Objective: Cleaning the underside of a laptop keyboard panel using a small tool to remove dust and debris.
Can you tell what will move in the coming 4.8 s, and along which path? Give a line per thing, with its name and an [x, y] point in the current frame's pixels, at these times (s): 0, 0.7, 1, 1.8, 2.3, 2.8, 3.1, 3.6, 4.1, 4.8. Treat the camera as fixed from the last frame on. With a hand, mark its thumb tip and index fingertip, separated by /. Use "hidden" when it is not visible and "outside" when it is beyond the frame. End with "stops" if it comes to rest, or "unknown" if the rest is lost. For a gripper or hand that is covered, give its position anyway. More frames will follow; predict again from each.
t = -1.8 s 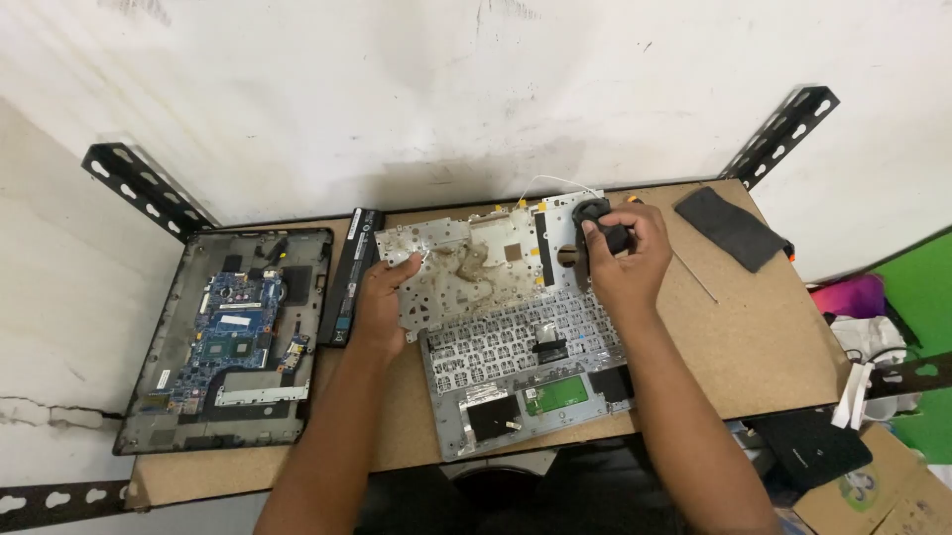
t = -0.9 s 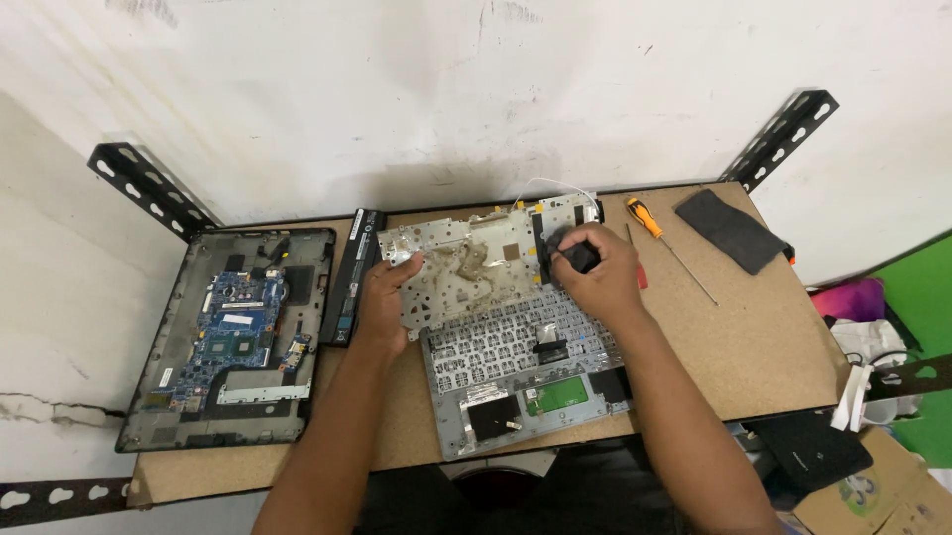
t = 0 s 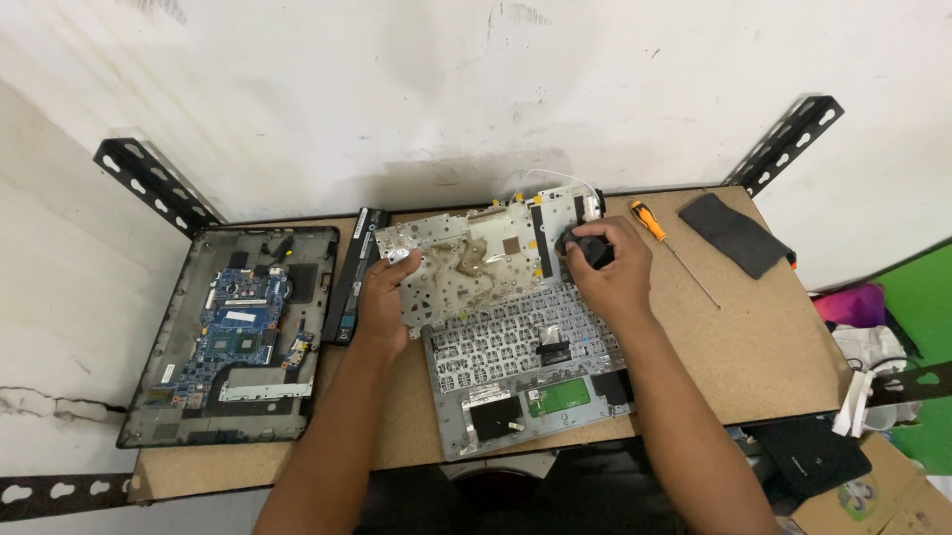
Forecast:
small black cleaning tool: [588, 248] [583, 252] [584, 252] [588, 249] [594, 248] [590, 233] [573, 261] [587, 247] [584, 251] [580, 255]
right hand: [575, 242]/[576, 233] [564, 246]/[564, 240] [562, 243]/[562, 238] [563, 241]/[570, 235] [582, 230]/[587, 227] [581, 238]/[587, 220] [561, 265]/[554, 250] [576, 247]/[573, 235] [572, 244]/[570, 234] [564, 248]/[562, 242]

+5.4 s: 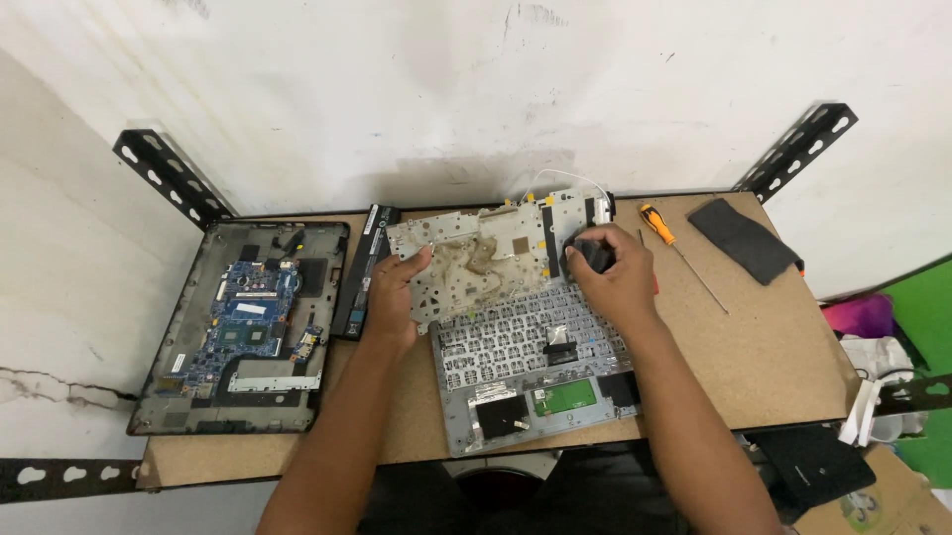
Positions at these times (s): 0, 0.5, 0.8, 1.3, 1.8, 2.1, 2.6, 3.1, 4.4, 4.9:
small black cleaning tool: [591, 253] [592, 250] [596, 249] [597, 250] [595, 230] [595, 227] [590, 229] [603, 234] stops
left hand: [417, 247]/[417, 263] [423, 242]/[420, 265] [422, 248]/[412, 273] [427, 243]/[423, 261] [432, 242]/[428, 264] [427, 250]/[425, 267] [429, 248]/[425, 261] [427, 232]/[395, 239] [423, 239]/[414, 262] [422, 230]/[423, 240]
right hand: [574, 248]/[578, 244] [574, 248]/[575, 244] [579, 245]/[581, 238] [580, 245]/[583, 242] [588, 230]/[607, 226] [583, 232]/[606, 227] [578, 237]/[602, 223] [599, 228]/[615, 218] [590, 229]/[602, 230] [595, 229]/[606, 229]

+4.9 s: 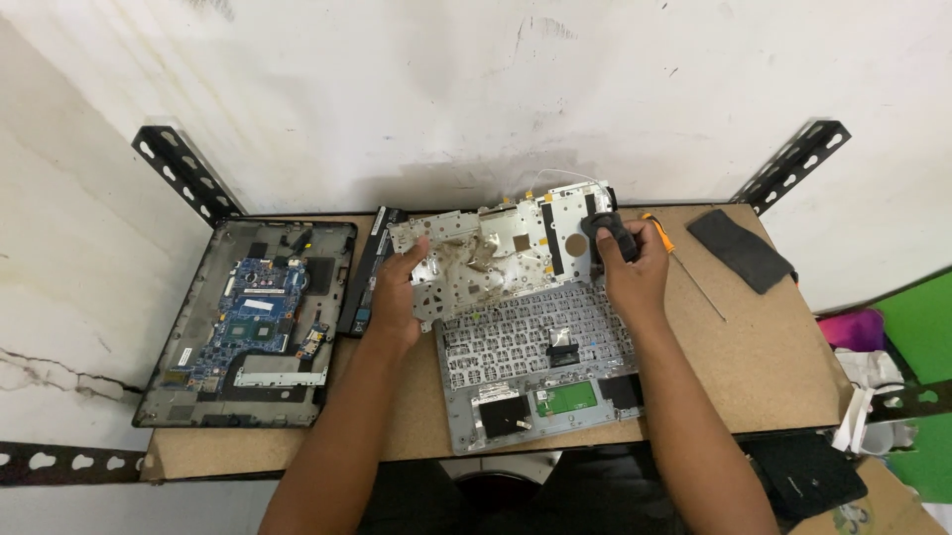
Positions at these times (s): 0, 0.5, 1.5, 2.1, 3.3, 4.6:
small black cleaning tool: [610, 235] [611, 237] [624, 236] [629, 240] [623, 251] [648, 247]
left hand: [433, 232]/[432, 242] [429, 234]/[430, 246] [419, 238]/[425, 251] [413, 233]/[433, 243] [416, 233]/[438, 234] [413, 240]/[434, 239]
right hand: [600, 235]/[611, 235] [609, 232]/[612, 240] [620, 230]/[621, 246] [626, 235]/[633, 249] [614, 246]/[620, 255] [641, 250]/[664, 230]

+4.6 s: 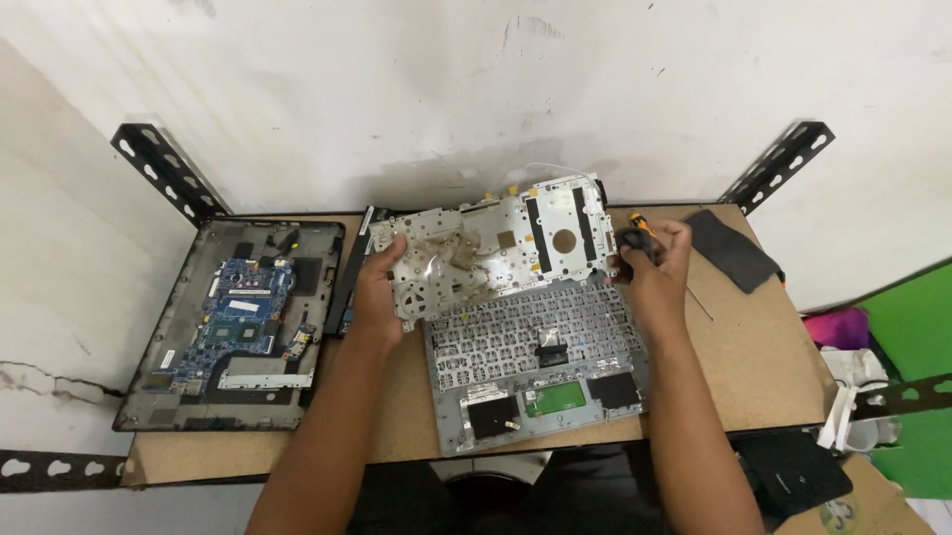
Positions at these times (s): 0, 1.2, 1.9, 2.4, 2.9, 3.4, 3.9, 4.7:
small black cleaning tool: [635, 247] [616, 271] [618, 271] [646, 253] [603, 262] [583, 276] [577, 274] [601, 263]
left hand: [399, 239]/[421, 239] [400, 236]/[420, 235] [399, 234]/[422, 236] [394, 233]/[419, 235] [398, 230]/[411, 234] [399, 227]/[388, 241] [409, 218]/[381, 235] [409, 215]/[388, 230]
right hand: [628, 249]/[650, 230] [604, 257]/[600, 254] [605, 255]/[601, 253] [636, 248]/[660, 231] [591, 262]/[594, 251] [575, 274]/[563, 260] [564, 271]/[552, 261] [585, 259]/[591, 244]

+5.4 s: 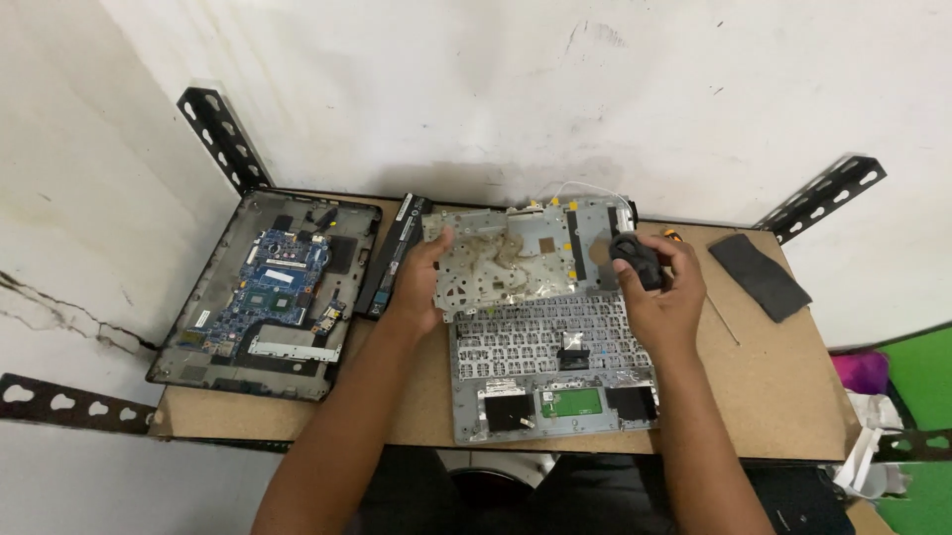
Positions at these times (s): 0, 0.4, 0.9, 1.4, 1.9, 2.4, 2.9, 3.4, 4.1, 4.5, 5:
small black cleaning tool: [637, 259] [539, 281] [475, 296] [471, 321] [467, 314] [493, 288] [473, 292] [468, 339] [477, 303] [459, 310] [496, 276]
left hand: [442, 230]/[458, 234] [449, 241]/[459, 248] [468, 225]/[467, 236] [454, 237]/[455, 238] [462, 227]/[454, 224] [460, 228]/[452, 221] [460, 234]/[460, 228] [433, 234]/[443, 225] [458, 224]/[445, 223] stops
right hand: [621, 262]/[643, 243] [534, 293]/[531, 261] [473, 296]/[457, 277] [460, 331]/[445, 318] [457, 322]/[442, 306] [478, 293]/[470, 272] [468, 295]/[461, 274] [456, 343]/[455, 334] [462, 307]/[457, 287] [444, 318]/[438, 300] [490, 288]/[481, 267]

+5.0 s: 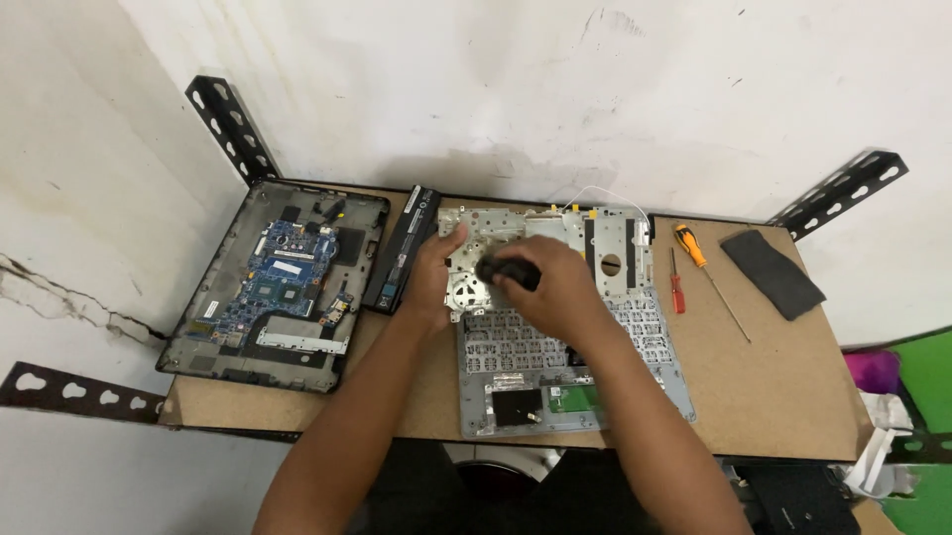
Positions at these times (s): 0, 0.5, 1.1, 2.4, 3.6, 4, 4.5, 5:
perforated metal keyboard backplate: [544, 260] [551, 268] [562, 276] [551, 264] [543, 258] stops
small black cleaning tool: [507, 270] [514, 234] [517, 221] [550, 244] [631, 230] [620, 233] [613, 234] [610, 235]
left hand: [468, 222]/[458, 216] [497, 240]/[487, 237] [500, 253]/[495, 245] [481, 242]/[478, 231] [475, 232]/[470, 222] stops
right hand: [501, 282]/[492, 260] [505, 242]/[507, 221] [515, 230]/[514, 215] [538, 251]/[538, 237] [623, 216]/[632, 214] [604, 225]/[615, 220] [598, 222]/[605, 220] [599, 221]/[601, 218]

